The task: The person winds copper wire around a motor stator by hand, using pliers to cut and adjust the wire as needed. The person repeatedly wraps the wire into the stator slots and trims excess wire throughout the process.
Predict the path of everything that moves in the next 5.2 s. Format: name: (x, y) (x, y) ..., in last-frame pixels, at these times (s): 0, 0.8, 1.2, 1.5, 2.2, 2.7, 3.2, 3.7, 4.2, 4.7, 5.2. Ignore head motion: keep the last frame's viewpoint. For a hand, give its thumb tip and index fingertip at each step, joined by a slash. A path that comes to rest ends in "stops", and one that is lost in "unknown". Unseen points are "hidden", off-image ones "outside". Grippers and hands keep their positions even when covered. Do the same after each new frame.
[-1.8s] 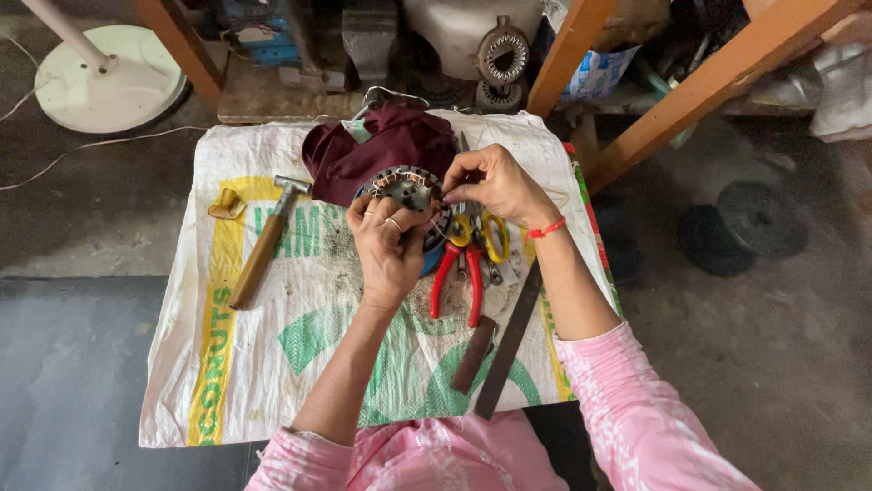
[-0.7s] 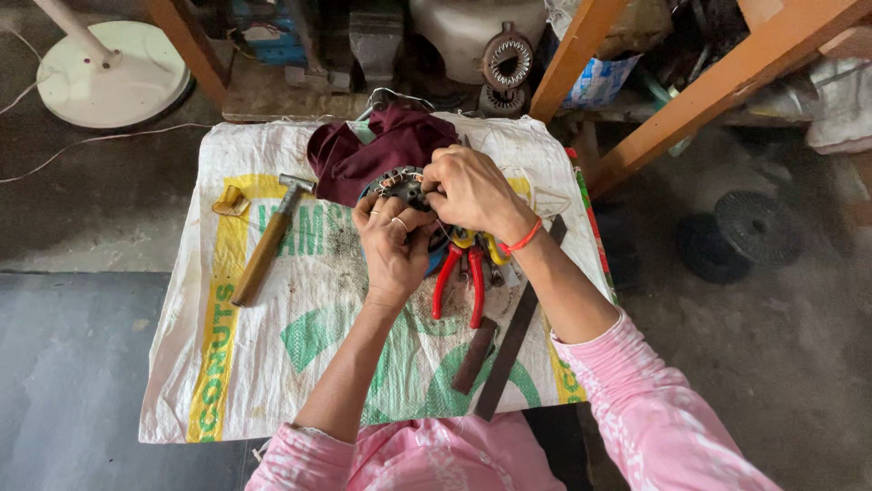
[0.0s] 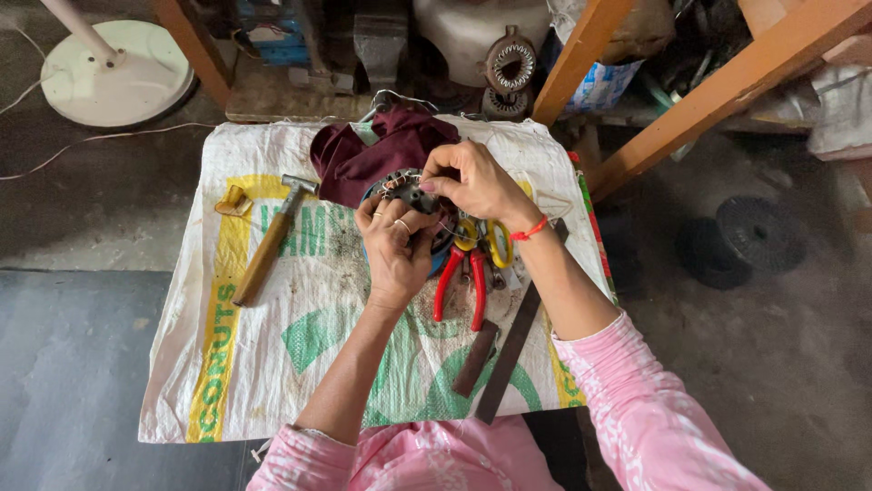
white lacing thread with copper wire tip: (441, 222) (439, 224) (442, 226) (440, 221) (502, 191) (433, 200) (432, 202) (440, 213) (434, 210) (433, 209) (431, 195)
right hand: (423, 186)/(428, 182) (423, 187)/(424, 182) (426, 195)/(425, 192) (433, 193)/(435, 191) (582, 148)/(587, 151) (434, 199)/(430, 186) (435, 201)/(437, 194) (440, 195)/(441, 186) (425, 192)/(446, 188) (438, 188)/(448, 192) (426, 177)/(415, 185)

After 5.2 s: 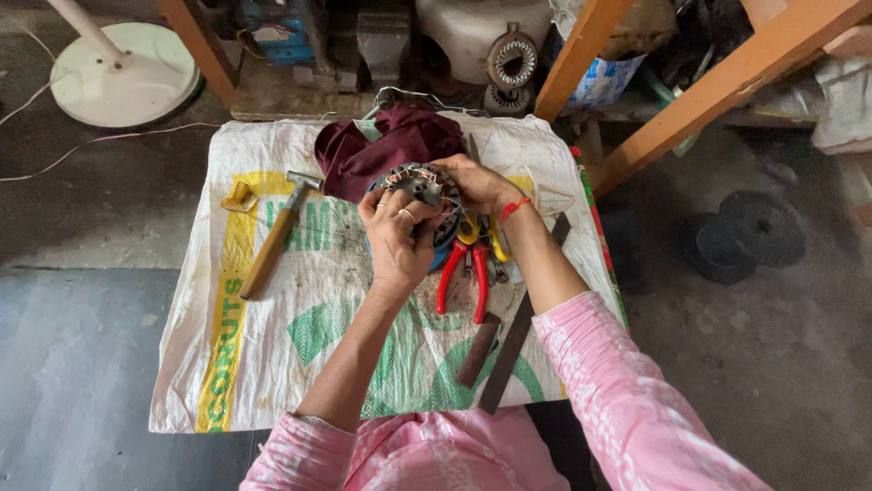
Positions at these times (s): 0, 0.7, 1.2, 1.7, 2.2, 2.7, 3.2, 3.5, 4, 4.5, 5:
motor stator with copper windings: (417, 202) (407, 226) (406, 222) stops
white lacing thread with copper wire tip: (436, 188) (427, 262) (417, 260) (402, 249) (395, 243) (403, 251) (402, 247) (407, 244) (425, 246) (427, 252) (418, 250)
left hand: (439, 217)/(438, 210) (392, 249)/(398, 233) (397, 244)/(395, 230) stops
right hand: (431, 170)/(420, 178) (454, 222)/(444, 227) (416, 278)/(423, 280) (404, 252)/(415, 249) (397, 250)/(405, 254) (412, 253)/(405, 244) (418, 256)/(413, 251) (425, 249)/(431, 252) (450, 244)/(446, 250) (469, 269)/(459, 280) (441, 263)/(470, 232)

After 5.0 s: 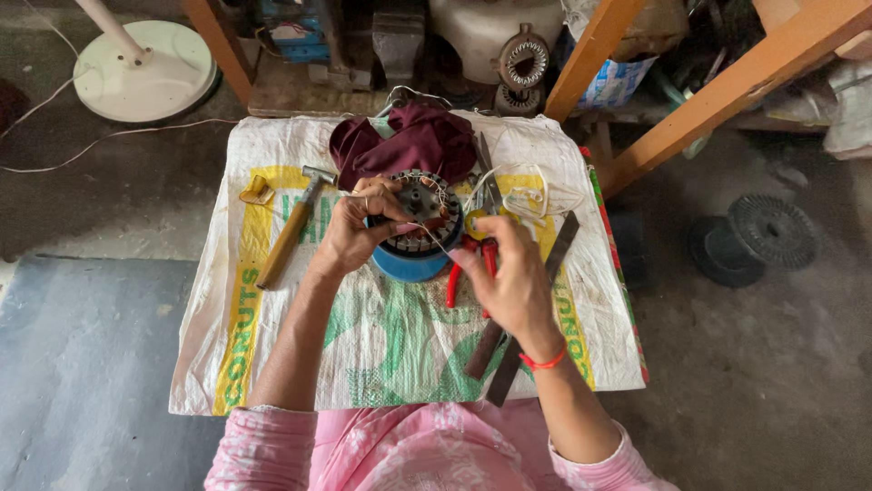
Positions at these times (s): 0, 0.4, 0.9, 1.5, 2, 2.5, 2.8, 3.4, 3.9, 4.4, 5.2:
white lacing thread with copper wire tip: (435, 240) (432, 245) (416, 231) (421, 242) (429, 240) (422, 243) (428, 243) (428, 240) (429, 239) (418, 251) (425, 257)
left hand: (411, 232)/(410, 222) (413, 233)/(409, 220) (410, 235)/(411, 223) (405, 264)/(414, 223) (429, 247)/(428, 211) (431, 250)/(427, 215) (427, 253)/(426, 216) (429, 250)/(414, 216) (432, 249)/(392, 209) (436, 260)/(426, 223) (427, 256)/(426, 227)
right hand: (457, 252)/(486, 223) (420, 266)/(435, 259) (440, 241)/(428, 252) (440, 253)/(434, 272) (442, 240)/(435, 259) (414, 266)/(428, 281) (450, 255)/(441, 279) (457, 252)/(450, 275) (455, 258)/(448, 281) (410, 263)/(424, 277) (444, 262)/(436, 282)

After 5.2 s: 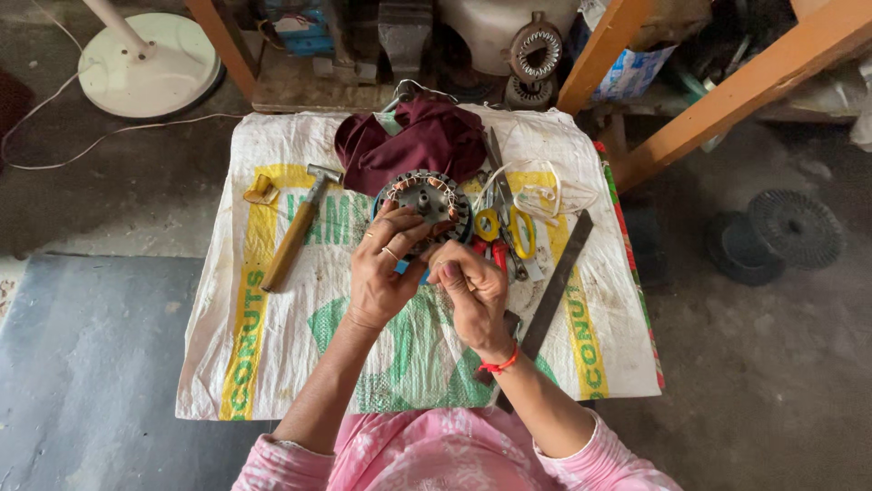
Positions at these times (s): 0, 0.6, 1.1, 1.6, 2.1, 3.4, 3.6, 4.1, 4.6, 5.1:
white lacing thread with copper wire tip: (426, 259) (423, 254) (447, 267) (456, 278) (449, 281) (458, 266) (459, 258) (453, 257) stops
left hand: (429, 256)/(427, 226) (426, 251)/(425, 239) (427, 244)/(420, 240) stops
right hand: (446, 265)/(438, 285) (432, 266)/(428, 281) (478, 272)/(470, 265) (488, 321)/(491, 314) (481, 336)/(491, 333) (506, 236)/(513, 229) (496, 251)/(494, 243) (476, 292)/(472, 287) (478, 292)/(474, 283) (478, 283)/(475, 273)

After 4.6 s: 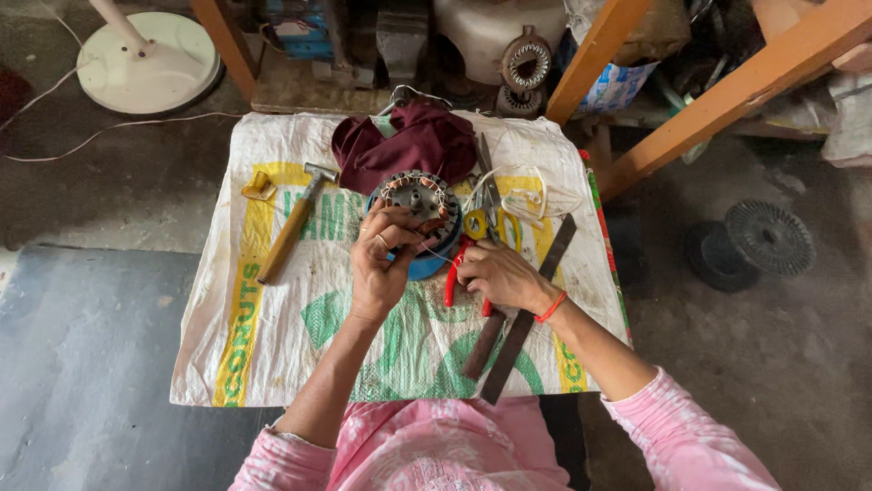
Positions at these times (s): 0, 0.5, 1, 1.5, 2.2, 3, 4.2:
white lacing thread with copper wire tip: (443, 256) (445, 259) (447, 259) (475, 242) (539, 236) (439, 250) (440, 251)
right hand: (472, 291)/(470, 282) (473, 283)/(470, 273) (470, 283)/(474, 276) (493, 269)/(502, 261) (669, 232)/(666, 234) (453, 251)/(462, 254) (453, 244)/(451, 241)

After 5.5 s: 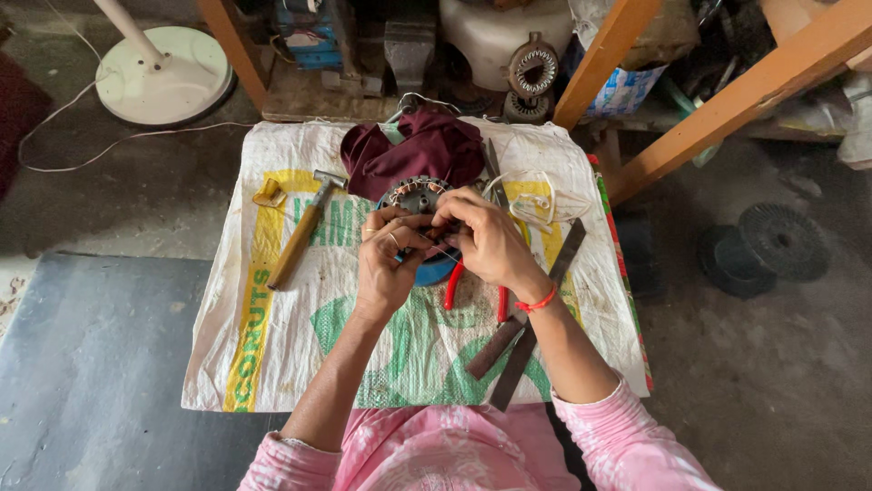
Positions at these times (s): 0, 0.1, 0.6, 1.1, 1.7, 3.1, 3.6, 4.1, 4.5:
white lacing thread with copper wire tip: (447, 254) (447, 254) (444, 254) (444, 257) (457, 213) (441, 250) (442, 256) (446, 253) (439, 277)
right hand: (467, 233)/(443, 219) (463, 237)/(443, 222) (453, 235)/(438, 220) (429, 213)/(427, 203) (483, 155)/(483, 158) (447, 232)/(444, 223) (433, 290)/(437, 296) (432, 266)/(427, 277) (432, 328)/(431, 339)

